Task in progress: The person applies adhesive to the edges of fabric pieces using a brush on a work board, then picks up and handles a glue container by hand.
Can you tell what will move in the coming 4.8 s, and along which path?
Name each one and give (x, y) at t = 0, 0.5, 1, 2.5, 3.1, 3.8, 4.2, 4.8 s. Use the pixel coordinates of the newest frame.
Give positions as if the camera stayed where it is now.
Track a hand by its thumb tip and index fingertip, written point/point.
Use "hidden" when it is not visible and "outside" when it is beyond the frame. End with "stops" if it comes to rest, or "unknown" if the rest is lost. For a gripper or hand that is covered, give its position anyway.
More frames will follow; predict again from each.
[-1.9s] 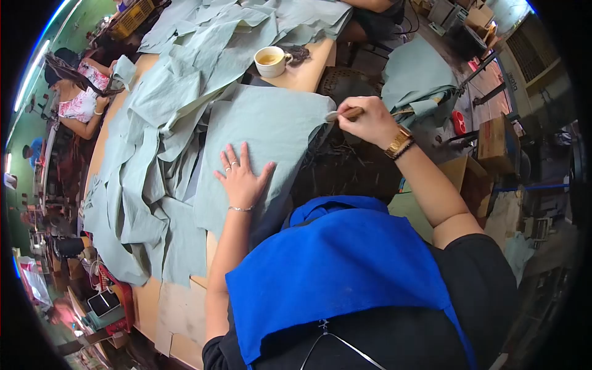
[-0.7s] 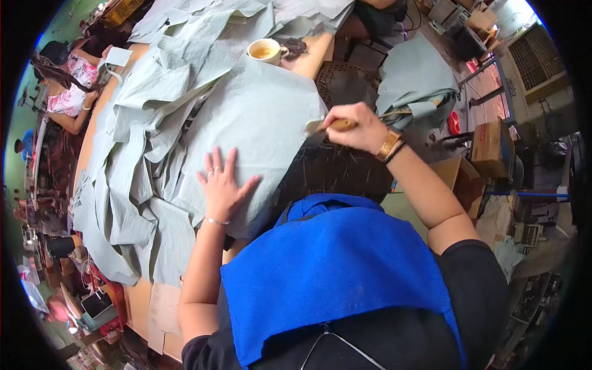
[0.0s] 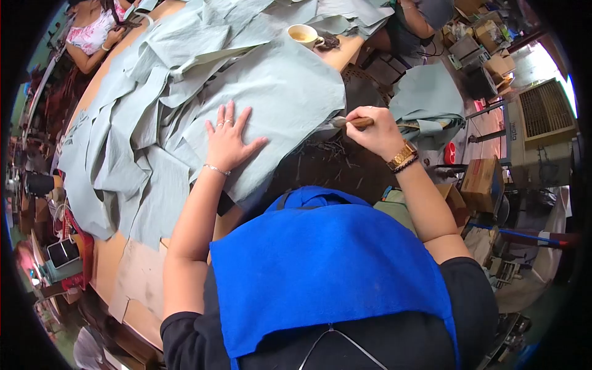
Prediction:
wooden-handled brush: (353, 122) (315, 149) (300, 157) (382, 110) (355, 105) (274, 109) (292, 87) (267, 99)
pale green fabric piece: (268, 111) (270, 103) (274, 104) (252, 66) (204, 57) stops
left hand: (265, 141)/(247, 109) (265, 141)/(246, 109) (266, 139)/(248, 106) (159, 11)/(159, 16) (160, 175)/(133, 168) (276, 165)/(269, 171) (282, 90)/(291, 89) (270, 96)/(276, 95)
right hand: (350, 124)/(350, 118) (313, 153)/(312, 146) (299, 164)/(295, 155) (386, 114)/(384, 106) (358, 107)/(354, 98) (280, 127)/(267, 108) (312, 83)/(299, 78) outside

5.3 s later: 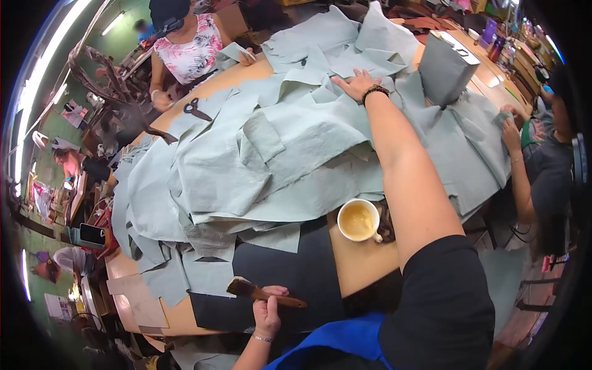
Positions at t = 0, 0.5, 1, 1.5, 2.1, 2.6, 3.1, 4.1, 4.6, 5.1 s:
wooden-handled brush: (265, 295) (267, 294) (233, 328) (215, 337) (329, 352) (302, 343) (271, 344) (187, 320) (188, 311) outside
pale green fabric piece: (384, 42) (370, 41) (219, 167) (204, 221) (231, 177) (175, 261) (172, 260) (158, 268) (188, 282) (158, 336)
left hand: (273, 296)/(281, 293) (275, 295)/(283, 294) (235, 331)/(246, 327) (218, 338)/(230, 340) (195, 237)/(187, 219) (152, 297)/(139, 290) (143, 270)/(146, 266) (157, 305)/(155, 299) (158, 308)/(151, 296) (89, 309)/(83, 304)
right hand: (333, 82)/(349, 79) (350, 43)/(361, 33) (148, 255)/(142, 249) (221, 337)/(196, 333) (311, 344)/(315, 336) (285, 333)/(284, 325) (258, 333)/(252, 327) (188, 329)/(181, 318) (181, 305)/(182, 306) (186, 369)/outside

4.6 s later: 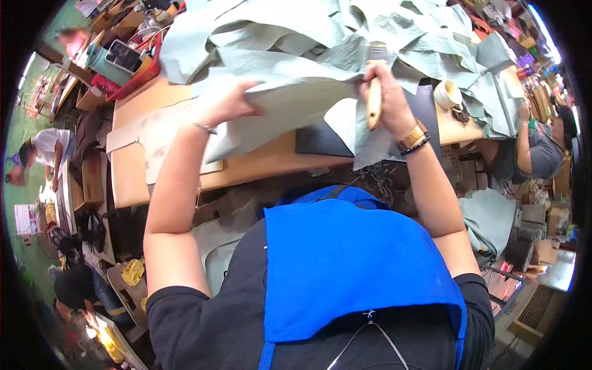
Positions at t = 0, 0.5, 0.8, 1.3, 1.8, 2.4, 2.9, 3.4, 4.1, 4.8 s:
wooden-handled brush: (376, 85) (418, 148) (466, 154) (489, 165) (470, 87) (473, 111) (461, 174) (450, 169) (443, 172) (439, 178)
pale green fabric piece: (287, 102) (295, 127) (367, 103) (391, 127) (399, 119) (392, 115) (398, 122) (397, 120) (397, 118) (393, 116)
left hand: (262, 109)/(254, 93) (99, 119)/(89, 114) (367, 25)/outside (381, 126)/(379, 94) (388, 146)/(388, 108) (381, 154)/(382, 113) (384, 150)/(390, 111) (387, 148)/(396, 112) (387, 142)/(392, 110) (366, 148)/(372, 112)
right hand: (365, 78)/(365, 80) (392, 150)/(408, 148) (451, 146)/(459, 148) (489, 152)/(482, 151) (460, 88)/(462, 89) (465, 111)/(466, 109) (452, 171)/(454, 167) (444, 169)/(444, 167) (437, 170)/(437, 166) (431, 175)/(433, 173)

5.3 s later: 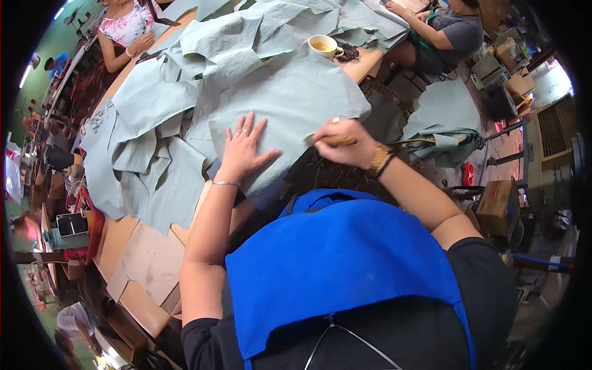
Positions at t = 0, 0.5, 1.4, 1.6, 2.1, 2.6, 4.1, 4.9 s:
wooden-handled brush: (330, 140) (318, 154) (297, 165) (305, 166) (346, 133) (410, 84) (271, 100) (276, 100)
pale green fabric piece: (282, 111) hidden hidden (282, 117) (289, 105) (179, 38) (239, 11) (239, 11)
right hand: (322, 146)/(322, 141) (311, 159)/(310, 156) (288, 175)/(284, 170) (300, 175)/(296, 170) (332, 141)/(328, 137) (395, 79)/(392, 77) (325, 14)/(321, 1) (312, 5)/(306, 10)

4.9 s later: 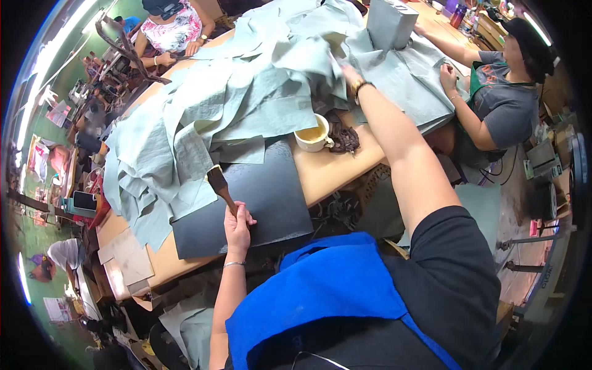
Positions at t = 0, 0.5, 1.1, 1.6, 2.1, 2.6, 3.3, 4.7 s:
wooden-handled brush: (227, 195) (227, 194) (229, 192) (229, 191) (230, 191) (230, 191) (241, 191) (169, 217)
left hand: (242, 205)/(243, 204) (242, 205)/(244, 203) (243, 204)/(245, 203) (243, 204)/(245, 203) (243, 204)/(246, 203) (244, 204)/(246, 203) (249, 205)/(251, 205) (181, 227)/(183, 226)
right hand: (329, 63)/(324, 67) (337, 88)/(344, 85) (324, 61)/(326, 60) (327, 57)/(327, 53) (318, 63)/(315, 58) (326, 64)/(328, 58) (321, 67)/(318, 56) (206, 246)/(194, 216)

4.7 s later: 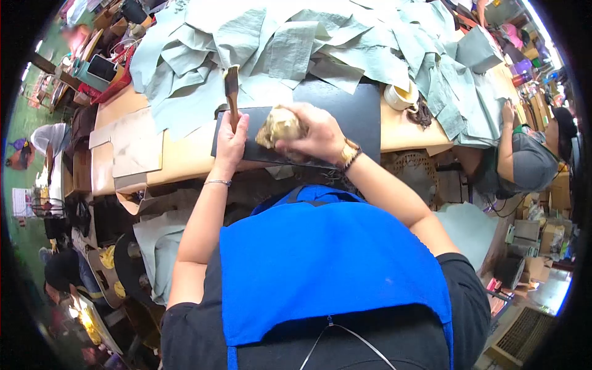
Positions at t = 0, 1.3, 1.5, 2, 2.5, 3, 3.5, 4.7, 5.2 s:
wooden-handled brush: (233, 100) (241, 99) (241, 98) (240, 98) (243, 100) (242, 99) (243, 98) (253, 101) (267, 102)
glue-encrusted yellowish container: (281, 129) (284, 121) (284, 121) (284, 121) (284, 121) (284, 121) (284, 121) (279, 117) (287, 119)
left hand: (244, 116)/(244, 117) (249, 117)/(245, 120) (248, 117)/(245, 119) (250, 117)/(246, 120) (252, 118)/(248, 120) (251, 118)/(247, 121) (252, 119)/(247, 121) (265, 128)/(260, 112) (283, 130)/(264, 113)
right hand: (280, 145)/(284, 107) (297, 191)/(303, 161) (276, 191)/(280, 158) (277, 191)/(282, 161) (303, 188)/(317, 160) (348, 188)/(373, 167) (366, 186)/(391, 170) (295, 126)/(298, 115) (418, 112)/(428, 109)

